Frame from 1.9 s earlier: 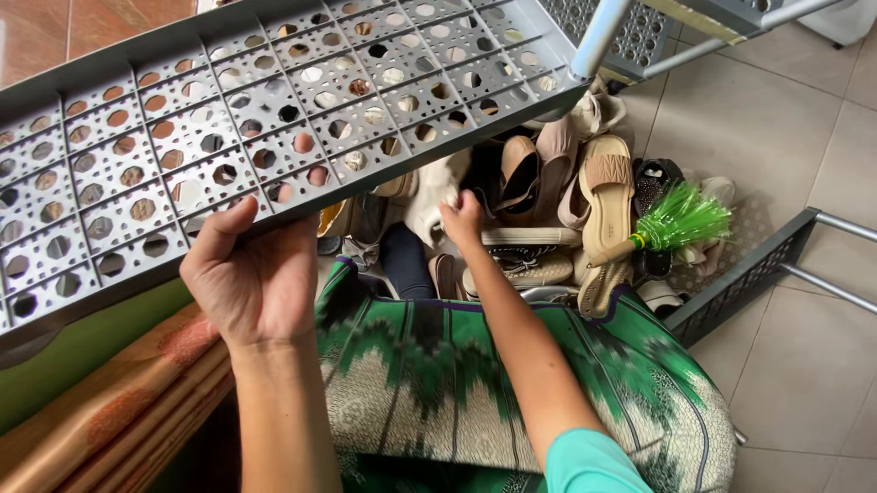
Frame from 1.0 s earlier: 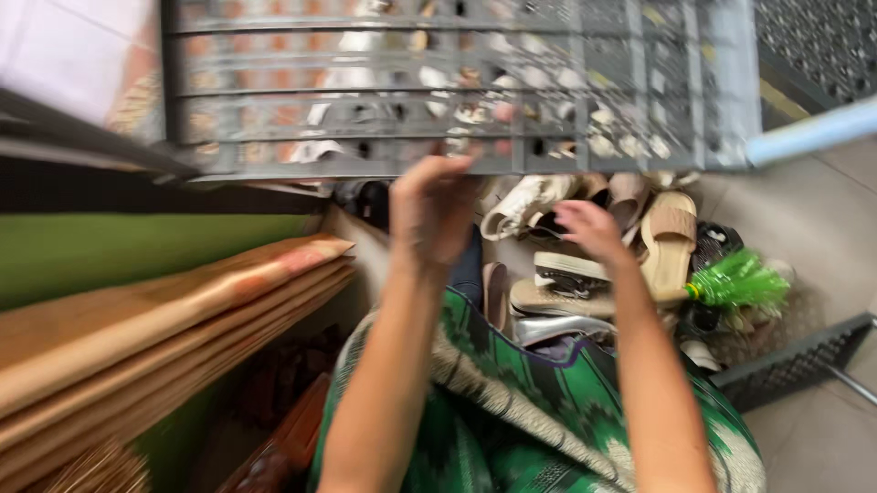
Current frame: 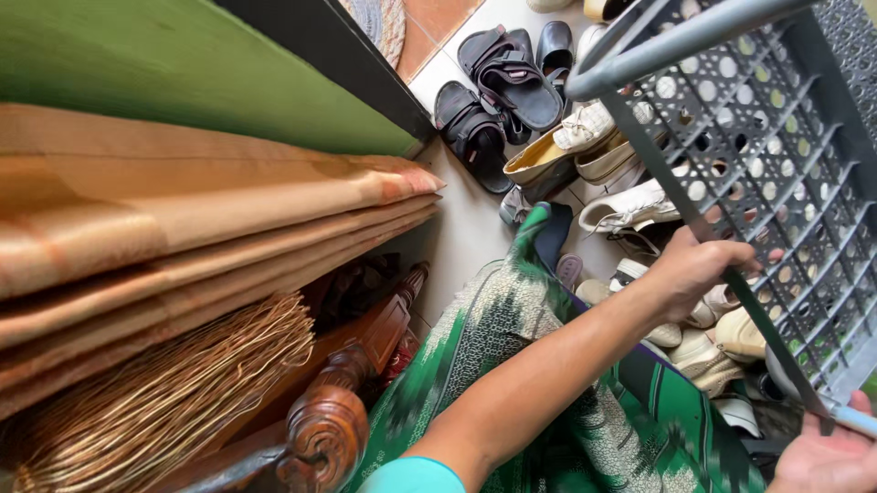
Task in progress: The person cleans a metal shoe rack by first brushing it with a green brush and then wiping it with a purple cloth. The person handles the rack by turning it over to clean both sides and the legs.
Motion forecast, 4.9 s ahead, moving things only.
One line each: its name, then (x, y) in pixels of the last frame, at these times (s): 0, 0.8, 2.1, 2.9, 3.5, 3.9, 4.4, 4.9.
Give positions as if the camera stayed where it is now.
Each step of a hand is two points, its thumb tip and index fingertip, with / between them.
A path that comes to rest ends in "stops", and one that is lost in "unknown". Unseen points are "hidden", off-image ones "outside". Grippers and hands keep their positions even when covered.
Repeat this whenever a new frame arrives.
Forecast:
gray rack shelf with curved handles: (761, 192) (745, 181) (670, 215) (652, 205) (738, 192) stops
left hand: (751, 260)/(760, 228) (741, 243)/(743, 226) (626, 205)/(623, 206) (639, 197)/(640, 190) (686, 316)/(688, 305) (702, 377)/(702, 362) (710, 383)/(712, 368) (769, 329)/(770, 310)
right hand: outside/(861, 402) (818, 353)/(848, 339) (755, 363)/(773, 359) (676, 356)/(698, 357) (755, 376)/(779, 370) (735, 356)/(753, 353) unknown

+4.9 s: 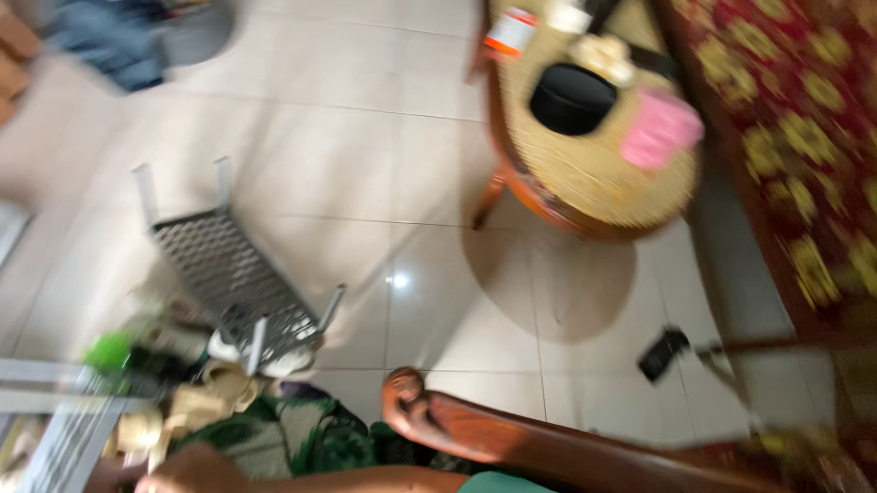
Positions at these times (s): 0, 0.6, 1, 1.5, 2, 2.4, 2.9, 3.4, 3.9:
gray rack shelf with curved handles: (66, 445) (66, 445) (66, 445) (66, 445) (66, 445) (66, 445) outside outside outside
gray rack shelf with straight legs: (236, 285) (236, 285) (236, 285) (219, 254) (225, 240) (213, 232) (178, 265) (168, 272) (141, 292)
left hand: (156, 402)/(150, 392) outside outside (111, 488)/(108, 479) (114, 481)/(112, 473) (117, 481)/(117, 472) outside outside outside
right hand: outside/(155, 489) (151, 478)/(149, 461) (236, 337)/(235, 311) (297, 282)/(318, 277) (292, 250)/(294, 241) (279, 252)/(281, 247) (195, 204)/(197, 207) (209, 214)/(218, 216) (131, 252)/(139, 251)

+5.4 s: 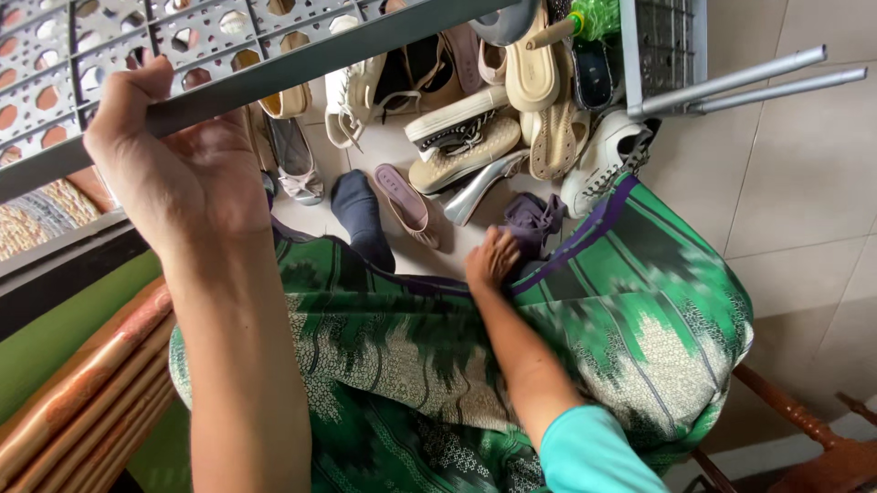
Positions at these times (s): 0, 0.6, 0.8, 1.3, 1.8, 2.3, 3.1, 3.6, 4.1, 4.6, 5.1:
gray rack shelf with curved handles: (192, 48) (128, 51) (45, 24) (92, 119) (390, 171) (418, 185) (336, 216) (366, 156) (289, 230) (311, 254) (395, 149)
purple cloth: (532, 222) (538, 177) (666, 165) (432, 378) (459, 408) outside (540, 348) (468, 211) (534, 264) (569, 224) (306, 469)
left hand: (138, 72)/(143, 87) (191, 107)/(187, 98) (219, 118)/(146, 65) (201, 380)/(266, 287) (437, 333)/(428, 265) (456, 358)/(467, 293) (349, 457)/(371, 357) (425, 302)/(434, 259) (340, 365)/(372, 313) (348, 418)/(350, 351) (406, 307)/(395, 271)
right hand: (476, 246)/(492, 225) (563, 162)/(571, 158) (637, 170)/(667, 155) (407, 357)/(448, 306) (448, 349)/(443, 349) (365, 424)/(323, 458) (527, 339)/(583, 339) (436, 236)/(465, 206) (495, 261)/(525, 222) (548, 236)/(573, 202) (357, 410)/(318, 402)

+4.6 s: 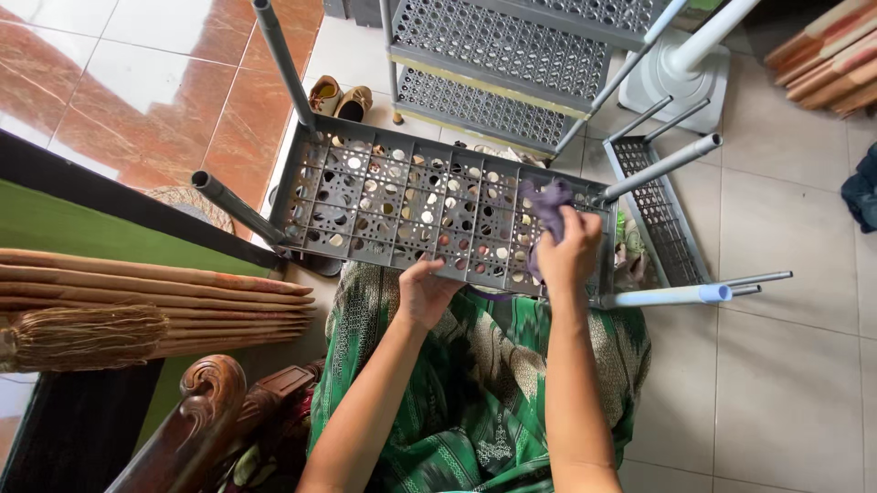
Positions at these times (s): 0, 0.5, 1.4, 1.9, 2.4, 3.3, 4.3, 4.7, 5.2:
gray rack shelf with curved handles: (438, 212) (474, 210) (477, 213) (471, 216) (463, 215) (452, 215) (461, 241) (466, 256) (469, 268)
purple cloth: (551, 208) (448, 220) (316, 253) (406, 174) (560, 153) (594, 157) (495, 282) (521, 301) (493, 300)
left hand: (437, 261)/(446, 241) (457, 279)/(459, 258) (452, 272)/(467, 256) (473, 284)/(476, 272) (472, 288)/(475, 257) (470, 288)/(475, 252) (401, 256)/(428, 239) (425, 306)/(444, 285) (416, 317)/(420, 311)
right hand: (543, 232)/(554, 211) (454, 238)/(452, 212) (328, 268)/(308, 257) (430, 184)/(422, 162) (564, 161)/(579, 148) (588, 153)/(607, 155) (480, 294)/(497, 287) (499, 314)/(515, 302) (503, 317)/(502, 287)

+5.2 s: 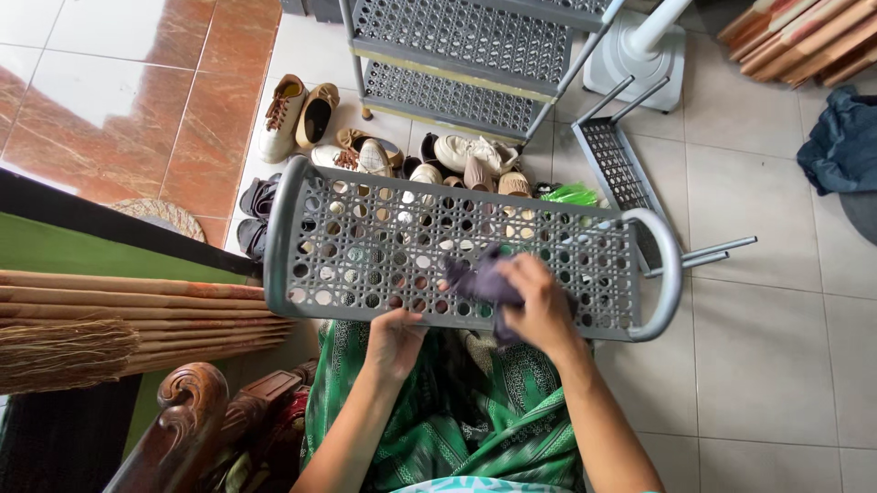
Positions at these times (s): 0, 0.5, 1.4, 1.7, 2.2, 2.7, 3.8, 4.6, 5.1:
gray rack shelf with curved handles: (459, 256) (466, 275) (452, 271) (462, 270) (469, 271) (473, 269) (471, 269) (465, 259) (480, 279)
purple cloth: (486, 283) (489, 261) (482, 273) (492, 237) (413, 268) (380, 225) (287, 241) (297, 261) (343, 247)
left hand: (411, 309)/(414, 303) (421, 326)/(425, 304) (396, 292)/(366, 256) (394, 296)/(362, 261) (371, 298)/(341, 265) (367, 309)/(341, 272) (294, 279)/(295, 277) (255, 294)/(290, 281) (287, 275)/(299, 289)
right hand: (498, 299)/(494, 270) (504, 264)/(489, 244) (472, 291)/(466, 273) (459, 245)/(464, 227) (393, 284)/(371, 269) (346, 241)/(319, 232) (276, 254)/(269, 255) (276, 298)/(250, 293) (356, 212)/(349, 209)

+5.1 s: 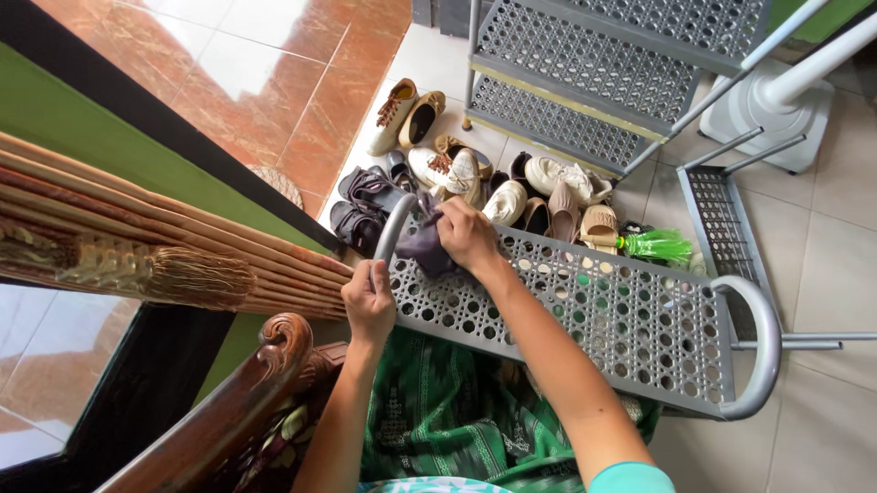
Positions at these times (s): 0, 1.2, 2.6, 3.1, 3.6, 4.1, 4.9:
gray rack shelf with curved handles: (559, 308) (546, 296) (541, 288) (539, 306) (554, 302) (543, 305) (528, 302)
purple cloth: (428, 244) (518, 275) (563, 283) (664, 294) (525, 263) (587, 276) (676, 293)
left hand: (379, 260)/(384, 275) (369, 262)/(381, 270) (430, 184)/(406, 181) (402, 234)/(385, 214) stops
right hand: (448, 214)/(440, 210) (525, 251)/(509, 238) (537, 292)/(551, 247) (625, 295)/(655, 271) (513, 270)/(501, 253) (557, 271)/(558, 248) (647, 287)/(658, 274)

